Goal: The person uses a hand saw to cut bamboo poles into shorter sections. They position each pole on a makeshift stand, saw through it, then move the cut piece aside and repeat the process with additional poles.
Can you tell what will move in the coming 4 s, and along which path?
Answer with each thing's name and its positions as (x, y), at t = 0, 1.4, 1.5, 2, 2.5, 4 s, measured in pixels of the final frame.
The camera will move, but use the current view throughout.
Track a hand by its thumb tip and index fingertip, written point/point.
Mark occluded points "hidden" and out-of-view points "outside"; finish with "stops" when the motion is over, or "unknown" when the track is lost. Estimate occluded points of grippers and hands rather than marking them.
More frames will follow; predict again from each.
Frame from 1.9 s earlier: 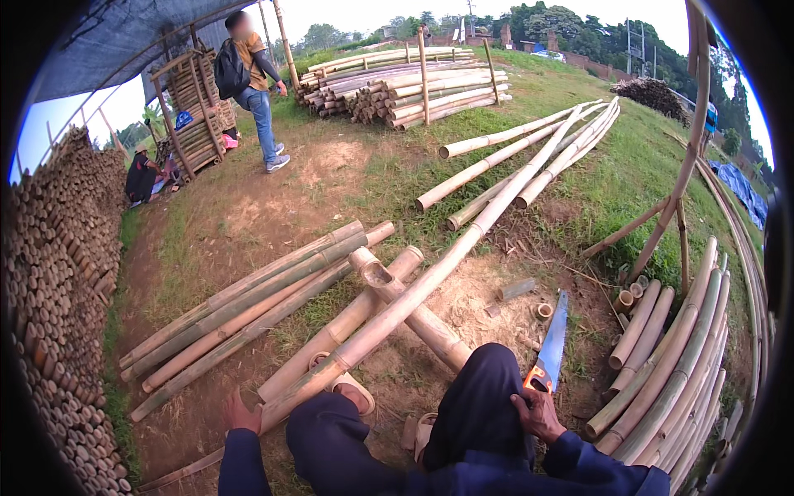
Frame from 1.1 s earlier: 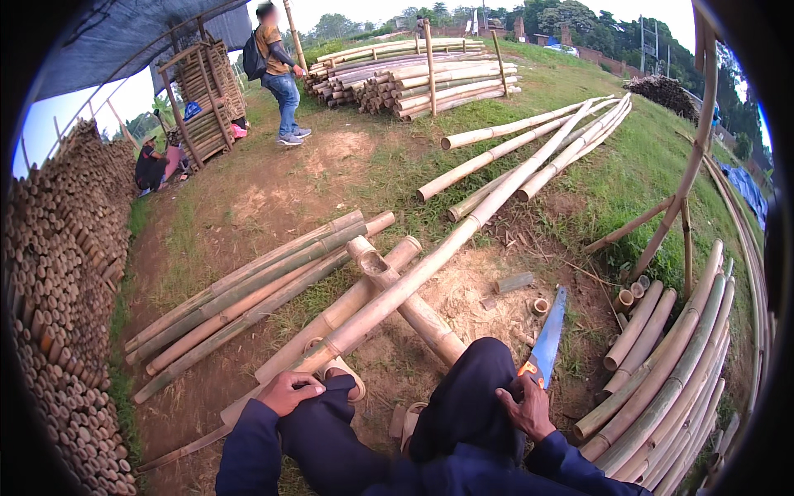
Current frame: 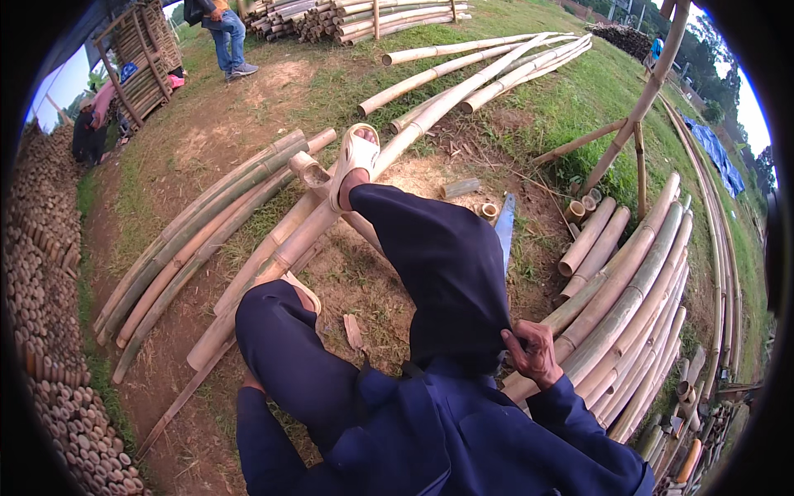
long bamboo pole: (395, 149) (345, 200) (343, 214) (301, 223) (310, 248) (235, 270)
thin bamboo measuring stick: (205, 372) (205, 372) (205, 372) (205, 372) (205, 372) (220, 325)
left hand: (256, 354)/(261, 354) (338, 234)/(325, 222) (342, 242)/(329, 230) (217, 369)/(206, 344) (195, 410)/(178, 381) (213, 346)/(191, 337)
right hand: (505, 334)/(521, 346) (446, 273)/(451, 275) (450, 273)/(454, 276) (425, 278)/(428, 274) (288, 216)/(291, 216) (304, 230)/(304, 231)

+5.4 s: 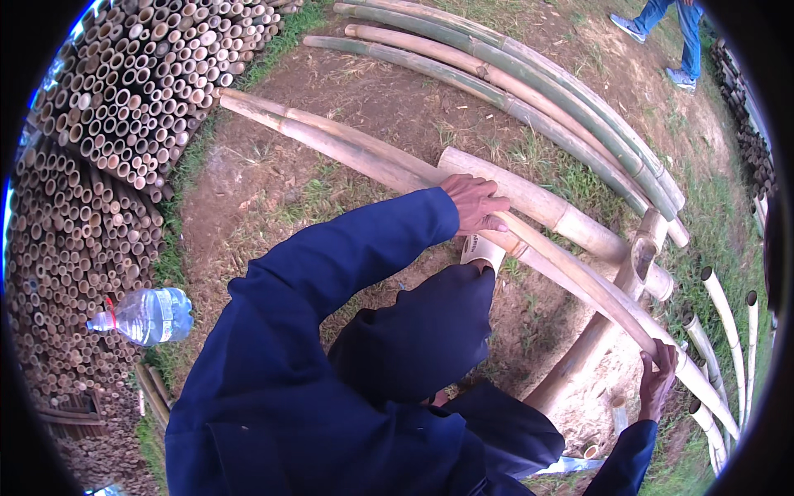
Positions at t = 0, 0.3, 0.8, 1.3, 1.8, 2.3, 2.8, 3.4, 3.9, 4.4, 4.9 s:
long bamboo pole: (564, 278) (574, 283) (625, 317) (623, 319) (602, 303) (608, 297) (558, 275) (614, 299) (639, 320) (639, 321) (629, 312)
thin bamboo measuring stick: (428, 172) (449, 174) (557, 240) (567, 250) (527, 229) (465, 194) (428, 171) (510, 211) (524, 218) stops
hand saw with orange handle: (568, 466) (568, 466) (568, 466) (568, 466) (568, 466) (568, 466) (568, 466) (568, 466) (557, 477) (556, 476) (613, 495)
left hand: (503, 231)/(500, 209) (518, 235)/(518, 213) (537, 277)/(567, 233) (548, 278)/(562, 244) (507, 253)/(518, 222) (451, 225)/(482, 183) (506, 262)/(526, 224) (496, 240)/(521, 207) (499, 242)/(521, 204) (495, 243)/(514, 206) (503, 245)/(522, 209)
right hand: (644, 358)/(656, 341) (646, 359)/(658, 344) (638, 328)/(650, 313) (620, 333)/(644, 302) (594, 314)/(619, 290) (548, 279)/(571, 250) (563, 292)/(588, 246) (475, 470)/(485, 474) (486, 445)/(491, 448) (498, 441)/(509, 444) outside

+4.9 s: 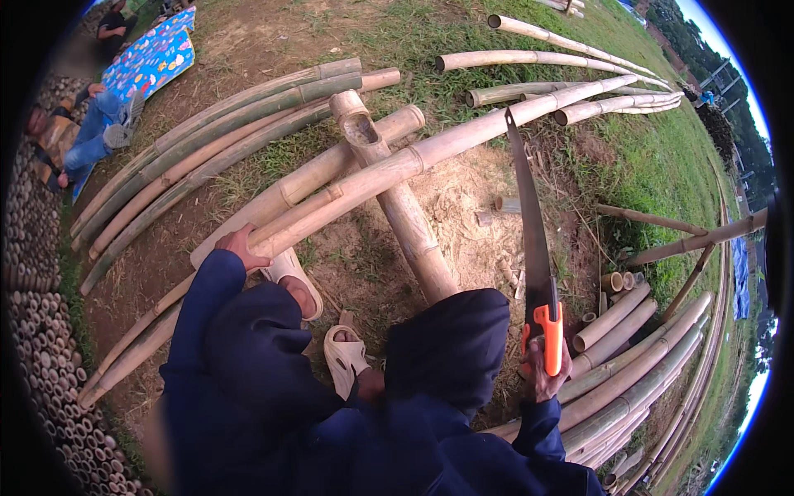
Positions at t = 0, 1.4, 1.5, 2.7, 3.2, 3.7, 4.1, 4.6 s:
thin bamboo measuring stick: (258, 236) (260, 247) (260, 245) hidden (289, 208) stops
hand saw with orange handle: (538, 267) (351, 196) (346, 184) (358, 206) (365, 228) (386, 256) (376, 240) (378, 244)
left hand: (269, 265)/(255, 231) (271, 274)/(257, 243) (270, 272)/(256, 242) (291, 253)/(273, 223) stops
right hand: (533, 342)/(542, 325) (410, 309)/(410, 302) (406, 304)/(407, 298) (392, 274)/(394, 272) (407, 302)/(408, 294) (430, 326)/(429, 313) (416, 312)/(416, 301) (426, 327)/(423, 309)

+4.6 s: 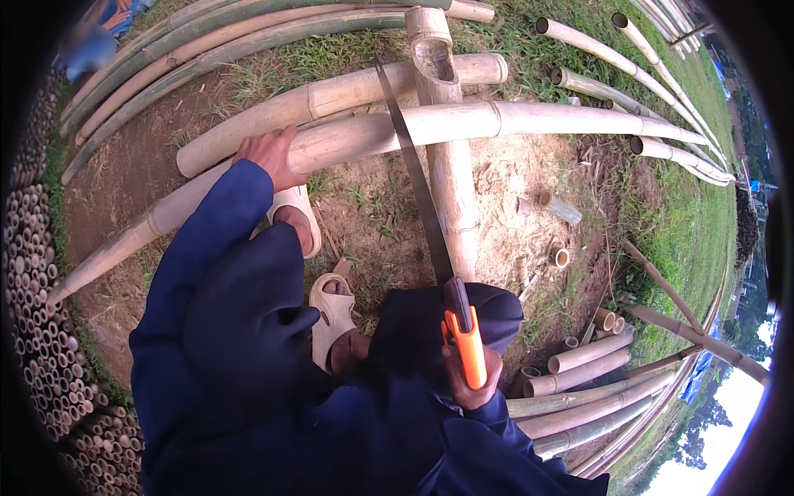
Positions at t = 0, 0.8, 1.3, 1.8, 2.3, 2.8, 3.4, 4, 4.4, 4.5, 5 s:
hand saw with orange handle: (440, 254) (427, 224) (443, 263) (446, 278) (414, 138) (428, 185) (406, 137) (437, 246) (413, 161) (438, 257) (445, 270)
left hand: (300, 179)/(291, 137) (295, 176)/(288, 139) (296, 174)/(288, 134) (297, 170)/(289, 130) (305, 171)/(294, 129) (304, 169)/(295, 127) (300, 173)/(292, 133) (294, 167)/(287, 125) stops
right hand: (441, 334)/(444, 312) (435, 308)/(440, 292) (445, 341)/(449, 318) (450, 361)/(456, 334) (412, 219)/(423, 219) (438, 271)/(442, 266) (419, 234)/(427, 243) (447, 333)/(453, 312) (425, 262)/(430, 263) (444, 335)/(448, 315) (452, 351)/(456, 326)

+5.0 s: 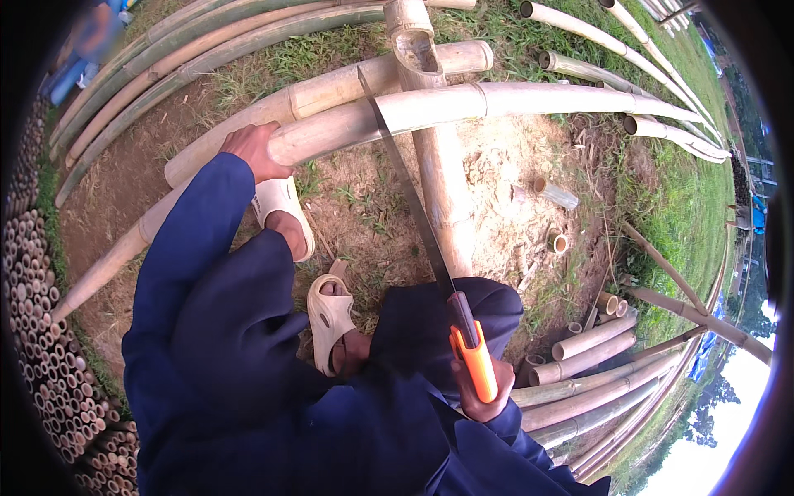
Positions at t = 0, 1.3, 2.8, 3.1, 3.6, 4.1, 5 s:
hand saw with orange handle: (440, 267) (376, 108) (409, 208) (408, 218) (425, 244) (425, 250) (416, 236)
right hand: (451, 348)/(454, 323) (396, 188)/(403, 195) (412, 289)/(417, 279) (419, 307)/(421, 290) (433, 330)/(437, 311) (435, 330)/(441, 304) (423, 304)/(428, 284)

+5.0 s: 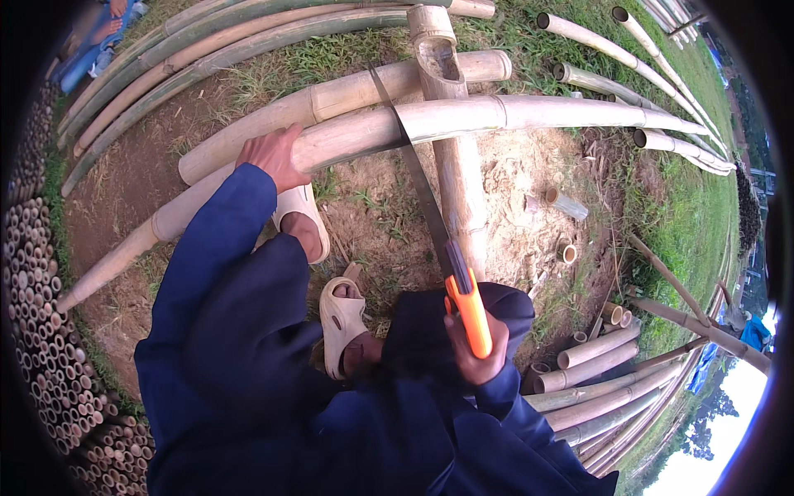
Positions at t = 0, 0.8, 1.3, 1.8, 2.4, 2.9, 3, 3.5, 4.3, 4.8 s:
long bamboo pole: (459, 115) (473, 116) (464, 118) (472, 122) (465, 122) (465, 121) (460, 121) (461, 125) (586, 130) (586, 130)
hand saw with orange handle: (442, 246) (419, 146) (413, 130) (422, 150) (425, 188) (430, 207) (444, 270) (444, 271) (581, 313) (561, 299)
short bamboo section: hidden hidden hidden hidden hidden hidden hidden hidden (199, 225) (224, 219)
left hand: (304, 175)/(300, 127) (321, 176)/(312, 136) (318, 171)/(309, 129) (315, 176)/(307, 136) (311, 176)/(306, 132) (309, 180)/(302, 133) (308, 180)/(301, 133) (306, 182)/(301, 139) (312, 198)/(308, 151) (330, 187)/(323, 161)
right hand: (445, 313)/(451, 294) (438, 225)/(440, 238) (423, 214)/(428, 219) (428, 236)/(433, 236) (430, 272)/(435, 268) (435, 287)/(439, 278) (449, 345)/(454, 322) (445, 337)/(449, 314) (543, 347)/(546, 346) (523, 335)/(536, 327)

